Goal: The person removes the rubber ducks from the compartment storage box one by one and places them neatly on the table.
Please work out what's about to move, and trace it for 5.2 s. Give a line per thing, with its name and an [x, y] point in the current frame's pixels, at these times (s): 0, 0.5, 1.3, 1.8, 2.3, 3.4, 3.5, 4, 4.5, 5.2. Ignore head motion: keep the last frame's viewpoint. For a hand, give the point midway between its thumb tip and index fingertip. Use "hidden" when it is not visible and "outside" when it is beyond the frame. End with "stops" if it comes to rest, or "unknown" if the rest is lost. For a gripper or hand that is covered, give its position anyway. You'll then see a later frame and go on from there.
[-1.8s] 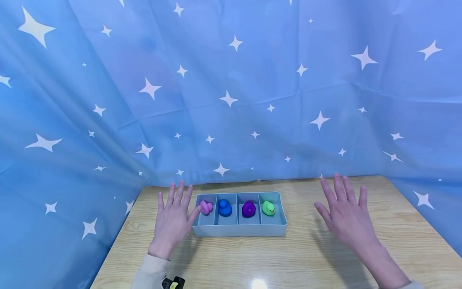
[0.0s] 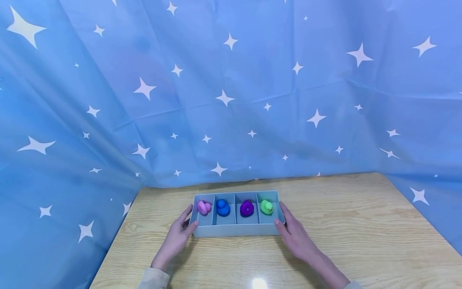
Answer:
right hand: [284, 210] [284, 211] [280, 213] [278, 213] [279, 213] [272, 202] [269, 201] [265, 203] [266, 209] [267, 212]

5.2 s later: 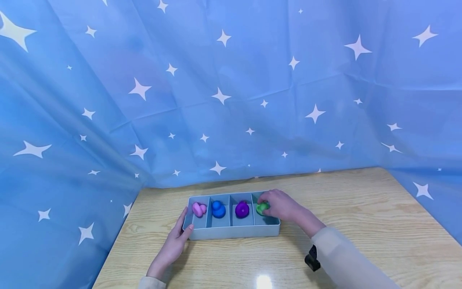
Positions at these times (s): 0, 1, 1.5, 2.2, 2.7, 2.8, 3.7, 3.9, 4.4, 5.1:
green rubber duck: [263, 209] [261, 208] [259, 202] [266, 191] [284, 189] [287, 189] [295, 199] stops
right hand: [267, 210] [265, 209] [264, 204] [272, 192] [288, 188] [291, 189] [299, 200] [300, 201] [299, 203] [295, 194]

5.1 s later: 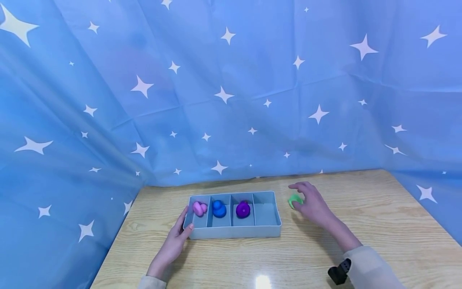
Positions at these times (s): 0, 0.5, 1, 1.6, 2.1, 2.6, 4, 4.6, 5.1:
purple rubber duck: [243, 210] [243, 210] [243, 210] [241, 208] [240, 208] [241, 210] [238, 204] [245, 195] [252, 191]
right hand: [297, 195] [278, 191] [248, 201] [238, 205] [239, 208] [245, 208] [242, 203] [252, 196] [258, 194]

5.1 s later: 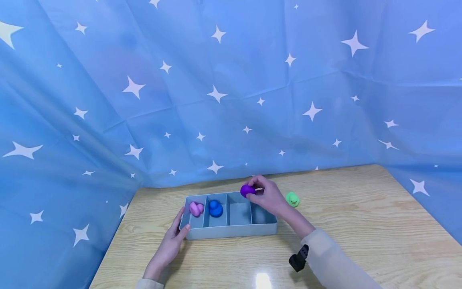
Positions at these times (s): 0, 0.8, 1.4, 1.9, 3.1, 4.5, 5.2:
purple rubber duck: [248, 190] [285, 180] [312, 184] [316, 191] [312, 195] stops
right hand: [254, 192] [289, 181] [312, 184] [316, 192] [314, 195] [315, 197] [309, 182]

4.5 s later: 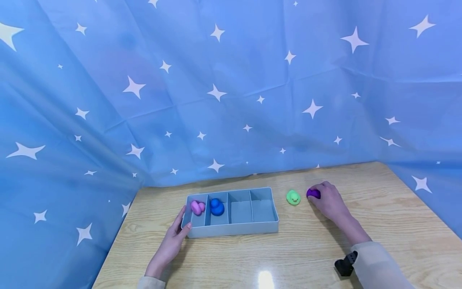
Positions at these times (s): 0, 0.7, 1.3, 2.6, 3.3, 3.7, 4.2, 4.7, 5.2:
right hand: [317, 195] [309, 180] [268, 181] [213, 201] [217, 205] [218, 209] [219, 213] [216, 212] [216, 201]

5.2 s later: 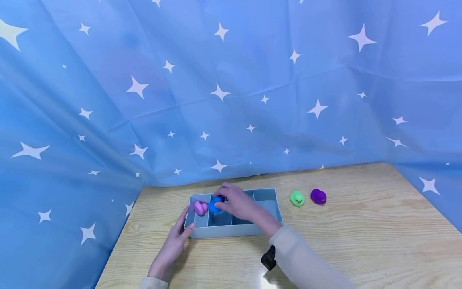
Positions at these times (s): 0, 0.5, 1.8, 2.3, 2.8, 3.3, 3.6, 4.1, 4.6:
blue rubber duck: [216, 205] [234, 190] [316, 179] [338, 184] [341, 192] [339, 194] stops
right hand: [219, 202] [237, 190] [321, 176] [344, 180] [348, 188] [346, 191] [346, 192] [346, 190] [345, 180]

